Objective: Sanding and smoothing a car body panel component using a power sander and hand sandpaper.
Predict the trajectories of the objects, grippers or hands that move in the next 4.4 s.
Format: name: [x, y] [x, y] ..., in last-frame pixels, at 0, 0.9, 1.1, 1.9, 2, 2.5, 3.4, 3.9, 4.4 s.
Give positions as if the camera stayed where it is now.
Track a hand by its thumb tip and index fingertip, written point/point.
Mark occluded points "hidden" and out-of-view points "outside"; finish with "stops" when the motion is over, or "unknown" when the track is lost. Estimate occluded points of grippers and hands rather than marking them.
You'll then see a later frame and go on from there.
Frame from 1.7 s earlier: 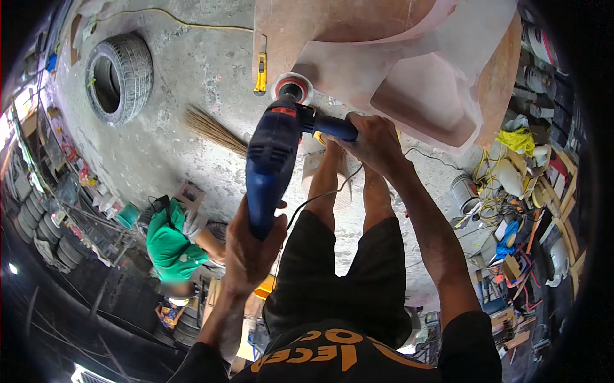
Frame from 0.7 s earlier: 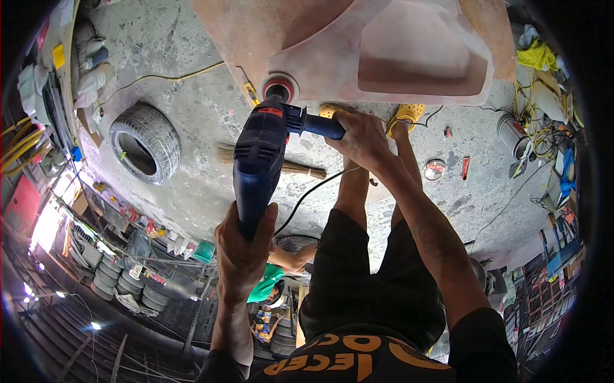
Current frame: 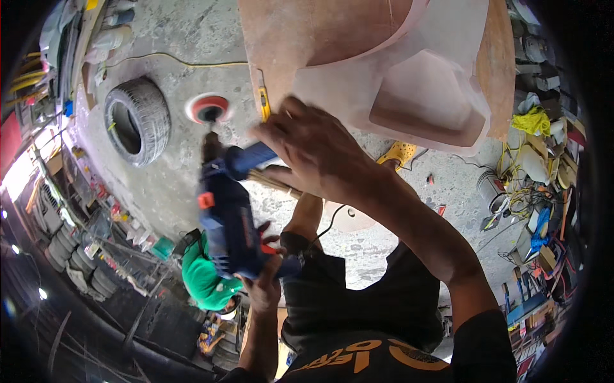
blue power drill with sanding disc: [228, 211] [210, 143] [210, 160] [257, 200] [274, 194] [299, 165] [300, 158] stops
left hand: [279, 255]/[255, 225] [236, 171]/[224, 137] [240, 187]/[225, 151] [286, 217]/[277, 202] [300, 215]/[294, 201] [308, 194]/[300, 180] [303, 187]/[307, 179] [303, 186]/[307, 178] [306, 189]/[307, 170]
right hand: [280, 164]/[269, 130] [382, 132]/[400, 104] [383, 138]/[400, 105] [310, 212]/[305, 167] [309, 213]/[300, 166] [325, 157]/[333, 148] [330, 149]/[339, 144] stops

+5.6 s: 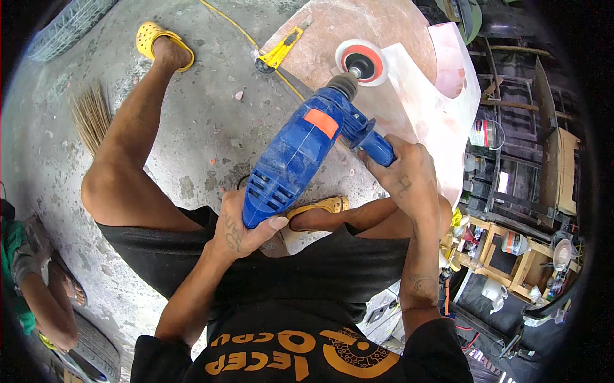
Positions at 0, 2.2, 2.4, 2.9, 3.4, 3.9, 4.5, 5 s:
left hand: [284, 221]/[269, 184] [283, 218]/[277, 206] [284, 220]/[277, 208] [279, 217]/[277, 206] [278, 212]/[274, 205] [284, 217]/[282, 210] stops
right hand: [367, 155]/[383, 157] [366, 157]/[383, 158] [369, 157]/[387, 159] [358, 150]/[376, 146] [359, 153]/[377, 149] [364, 157]/[384, 160] stops

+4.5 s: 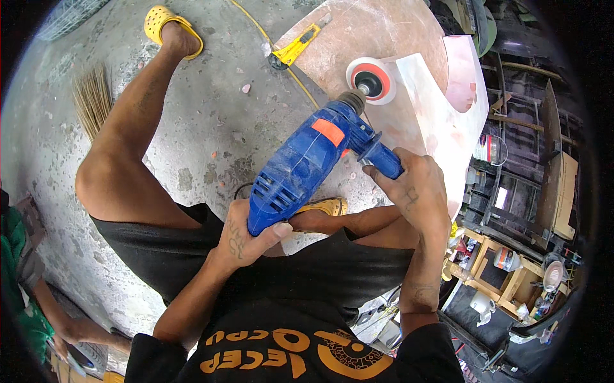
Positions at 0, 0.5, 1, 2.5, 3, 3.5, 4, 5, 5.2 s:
blue power drill with sanding disc: [303, 163] [304, 163] [309, 167] [310, 172] [311, 173] [307, 171] [306, 166] [305, 162] [305, 160]
left hand: [288, 226]/[287, 212] [288, 225]/[285, 215] [291, 232]/[286, 221] [294, 233]/[288, 221] [297, 238]/[290, 221] [294, 229]/[288, 219] [291, 230]/[286, 220] stops

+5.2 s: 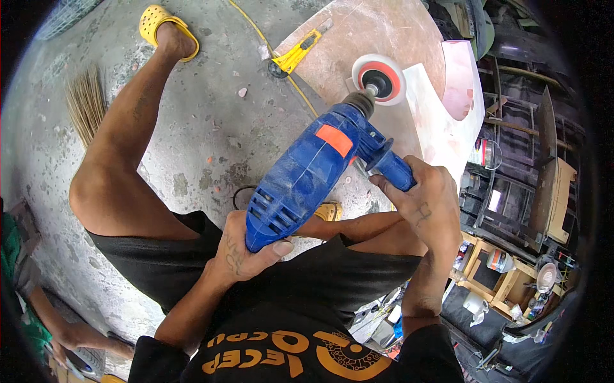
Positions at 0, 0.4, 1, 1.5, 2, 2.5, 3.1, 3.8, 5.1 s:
blue power drill with sanding disc: [305, 173] [302, 172] [298, 172] [300, 171] [301, 169] [298, 163] [302, 166] [293, 159] [305, 166]
left hand: [289, 243]/[284, 231] [287, 238]/[283, 232] [285, 234]/[280, 233] [285, 235]/[285, 226] [285, 239]/[284, 230] [283, 233]/[284, 227] [287, 241]/[284, 228] [281, 239]/[282, 218] [292, 244]/[290, 237]
right hand: [380, 179]/[403, 181] [374, 177]/[396, 174] [368, 179]/[392, 177] [376, 176]/[401, 176] [380, 178]/[404, 169] [383, 166]/[407, 162] [386, 170]/[406, 164] [384, 158]/[409, 158] [393, 169]/[416, 162]

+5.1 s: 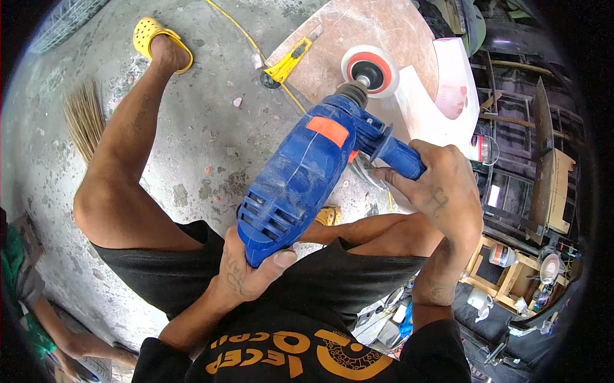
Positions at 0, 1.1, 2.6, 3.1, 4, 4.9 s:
blue power drill with sanding disc: [299, 174] [297, 174] [313, 203] [388, 315] [352, 298] [352, 298]
pinkish-white car body panel: [437, 131] [437, 131] [437, 131] [437, 131] [437, 131] [426, 143]
small gray piece of sandpaper: hidden hidden [291, 168] [291, 168] [275, 147] [307, 135]
left hand: [290, 250]/[288, 244] [289, 248]/[287, 238] [298, 282]/[295, 257] [336, 338]/[360, 299] [280, 156]/[280, 134] [317, 153]/[312, 140]
right hand: [386, 173]/[409, 165] [386, 173]/[408, 165] [380, 209]/[404, 200] [407, 306]/[427, 291] [341, 311]/[357, 292] [403, 127]/[423, 71]

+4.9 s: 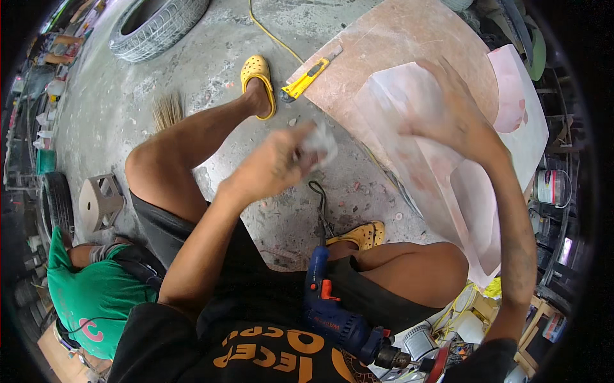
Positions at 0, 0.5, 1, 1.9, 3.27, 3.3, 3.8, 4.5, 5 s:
pinkish-white car body panel: [460, 158] [456, 155] [442, 142] hidden [439, 127] [440, 125] [438, 123] [440, 125] [442, 131]
small gray piece of sandpaper: [320, 145] [340, 74] [352, 60] [357, 59] [340, 59] [340, 57] [339, 56] [342, 58] [344, 60]
left hand: [321, 159]/[320, 148] [336, 81]/[334, 73] [343, 64]/[348, 60] [346, 61]/[348, 77] [346, 78]/[340, 62] [345, 73]/[340, 58] [358, 56]/[350, 40] [362, 57]/[355, 43] [361, 58]/[355, 45]
right hand: [414, 132]/[429, 66] [392, 105]/[412, 54] [377, 92]/[399, 45] unknown

